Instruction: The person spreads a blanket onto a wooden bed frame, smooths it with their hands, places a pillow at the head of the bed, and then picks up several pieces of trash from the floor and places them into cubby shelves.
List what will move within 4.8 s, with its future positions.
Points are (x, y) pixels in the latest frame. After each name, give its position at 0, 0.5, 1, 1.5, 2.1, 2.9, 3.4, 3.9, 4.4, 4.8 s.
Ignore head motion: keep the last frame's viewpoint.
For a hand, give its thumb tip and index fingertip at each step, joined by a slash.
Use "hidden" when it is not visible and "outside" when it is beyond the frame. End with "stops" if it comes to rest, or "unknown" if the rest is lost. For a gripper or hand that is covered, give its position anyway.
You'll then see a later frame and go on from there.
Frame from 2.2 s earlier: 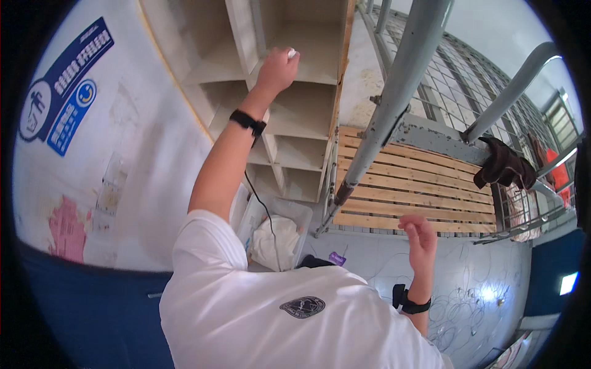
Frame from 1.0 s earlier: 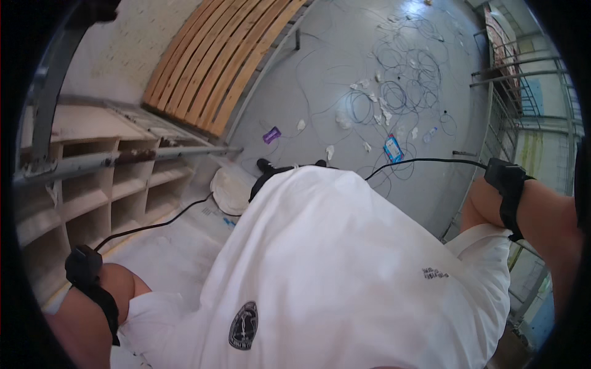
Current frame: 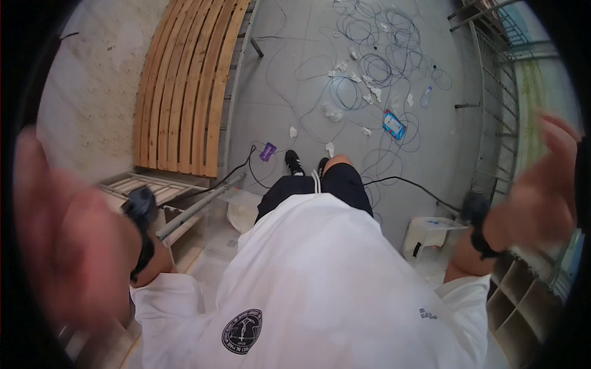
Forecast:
purple snack packet: (268, 151) (268, 151) (268, 151) (269, 152) (262, 165) (306, 187) (282, 227) (165, 289) (70, 264) (83, 258)
crumpled white tissue: (330, 149) (330, 149) (330, 149) (330, 149) (333, 153) (337, 163) (264, 205) (185, 287) (79, 270) (79, 282)

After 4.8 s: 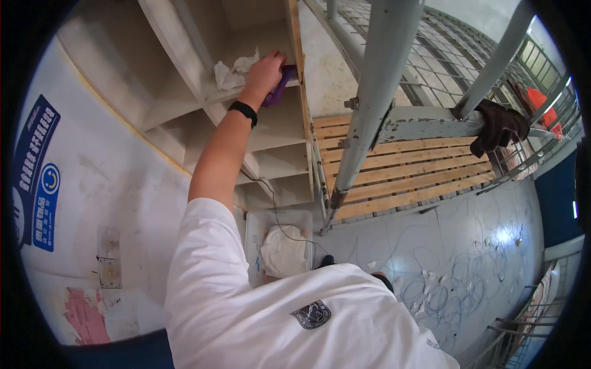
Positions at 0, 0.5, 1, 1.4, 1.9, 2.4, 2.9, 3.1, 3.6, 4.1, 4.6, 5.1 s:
small crumpled white tissue: (372, 265) (372, 265) (372, 265) (372, 265) (372, 265) (372, 265) (372, 265) (372, 265) (372, 265) (371, 264) (409, 246) (299, 347)
clear plastic bag: (396, 287) (396, 287) (396, 287) (396, 287) (396, 287) (396, 287) (396, 287) (396, 287) (396, 287) (398, 287) (428, 319) (423, 325)
left hand: (277, 61)/(281, 54) (286, 78)/(285, 72) (222, 112)/(224, 102) (286, 227)/(294, 236) (346, 297)/(341, 296) (391, 271)/(387, 273) (381, 271)/(378, 274) (376, 268)/(371, 268) (369, 270)/(368, 267) (375, 272)/(370, 265) (406, 256)/(406, 249) (307, 348)/(305, 348)
right hand: (396, 297)/(394, 296) (396, 291)/(394, 289) (400, 305)/(396, 304) (364, 357)/(361, 357) (399, 333)/(396, 332) (385, 361)/(383, 361) (412, 306)/(407, 307) (409, 289)/(406, 289) (392, 287)/(396, 285) (395, 290)/(398, 288) (419, 326)/(426, 320) (418, 327)/(420, 322)

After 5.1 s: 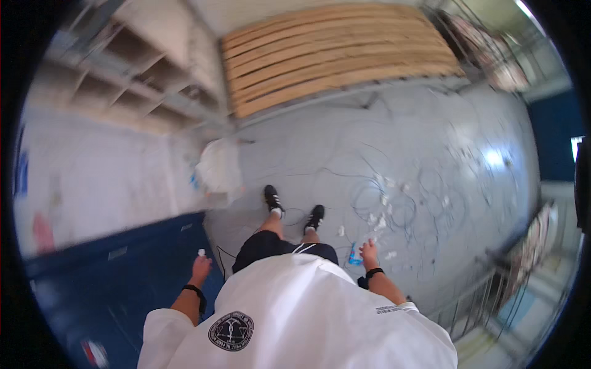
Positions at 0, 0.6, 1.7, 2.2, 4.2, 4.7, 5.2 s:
small crumpled white tissue: (201, 253) hidden (115, 133) (81, 52) hidden hidden hidden
clear plastic bag: (371, 241) (308, 175) (130, 100) (89, 42) hidden hidden hidden
left hand: (210, 254)/(210, 254) (240, 311)/(243, 309) (121, 145)/(119, 134) (89, 58)/(82, 50) (191, 197)/(195, 199) (226, 209)/(228, 210) (282, 191)/(280, 192)
right hand: (363, 241)/(368, 236) (301, 183)/(303, 176) (130, 109)/(135, 93) (86, 51)/(96, 38) (288, 271)/(285, 270) (305, 290)/(302, 288) (308, 289)/(304, 286)

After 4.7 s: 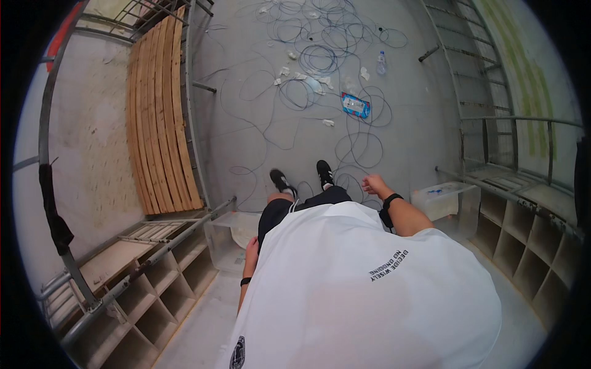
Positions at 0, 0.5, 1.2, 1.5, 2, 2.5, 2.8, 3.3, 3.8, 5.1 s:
blue snack bag: (356, 105) (356, 105) (356, 105) (356, 105) (356, 105) (355, 107) (353, 106) (351, 117) (362, 124) (281, 138)
folded white tissue: (328, 123) (328, 123) (328, 123) (328, 123) (328, 123) (328, 123) (332, 125) (296, 96) (232, 127) hidden
left hand: (258, 235)/(262, 234) (248, 180)/(251, 182) (250, 115)/(252, 119) (288, 114)/(291, 117) (324, 125)/(322, 125) (328, 134)/(326, 127) (329, 133)/(326, 129) (296, 101)/(293, 105) (229, 126)/(228, 134) (333, 256)/(335, 253)
right hand: (363, 175)/(362, 177) (361, 171)/(358, 174) (347, 134)/(345, 138) (339, 134)/(337, 137) (347, 130)/(347, 133) (359, 105)/(361, 106) (358, 106)/(360, 106) (359, 123)/(361, 126) (365, 136)/(366, 137) (280, 135)/(279, 132)

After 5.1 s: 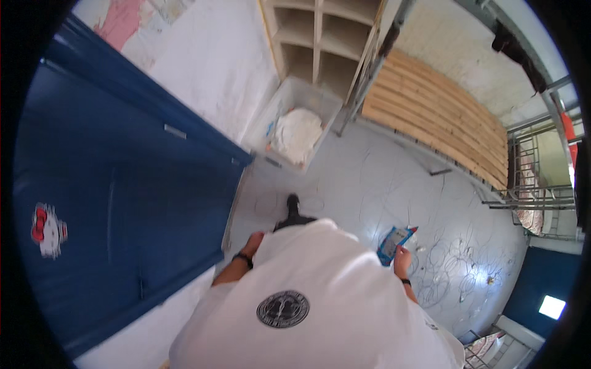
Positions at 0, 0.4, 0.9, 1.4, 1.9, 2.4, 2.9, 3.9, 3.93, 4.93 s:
blue snack bag: (394, 244) (360, 160) outside outside outside outside outside outside outside hidden
folded white tissue: hidden (228, 186) hidden hidden hidden outside outside hidden hidden hidden
left hand: (267, 232)/(266, 233) (230, 186)/(232, 186) (246, 207)/(244, 207) (247, 163)/(246, 165) (255, 85)/(254, 87) outside outside (266, 143)/(256, 142) (267, 144)/(257, 143) (347, 194)/(344, 186)
right hand: (398, 245)/(398, 244) (377, 174)/(375, 167) outside outside outside (352, 115)/(354, 117) (372, 132)/(373, 133) (317, 217)/(321, 218) (316, 218)/(320, 219) (362, 287)/(362, 287)

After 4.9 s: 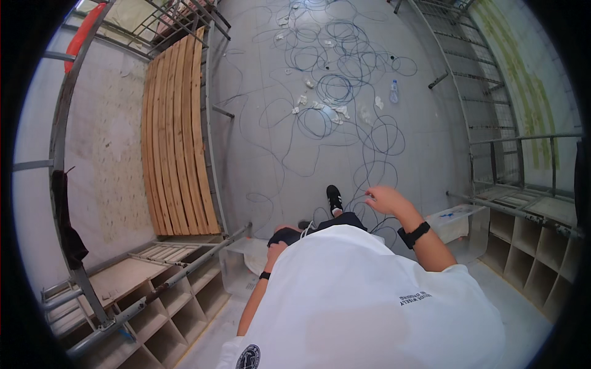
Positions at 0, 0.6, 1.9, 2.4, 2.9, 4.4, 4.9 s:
small white tissue ball: (295, 110) (295, 110) (295, 110) (295, 110) (297, 109) (265, 121) (295, 205)
long crumpled white tissue: (342, 111) (342, 111) (342, 111) (342, 111) (345, 111) (366, 111) (394, 114)
left hand: (285, 242)/(280, 247) (278, 182)/(274, 183) (296, 114)/(296, 121) (304, 117)/(302, 120) (308, 115)/(303, 111) (259, 125)/(264, 124) (296, 203)/(291, 205)
right hand: (366, 199)/(368, 192) (346, 188)/(349, 182) (362, 112)/(363, 116) (366, 118)/(366, 121) (346, 117)/(349, 117) (366, 116)/(365, 119) (397, 123)/(397, 121)

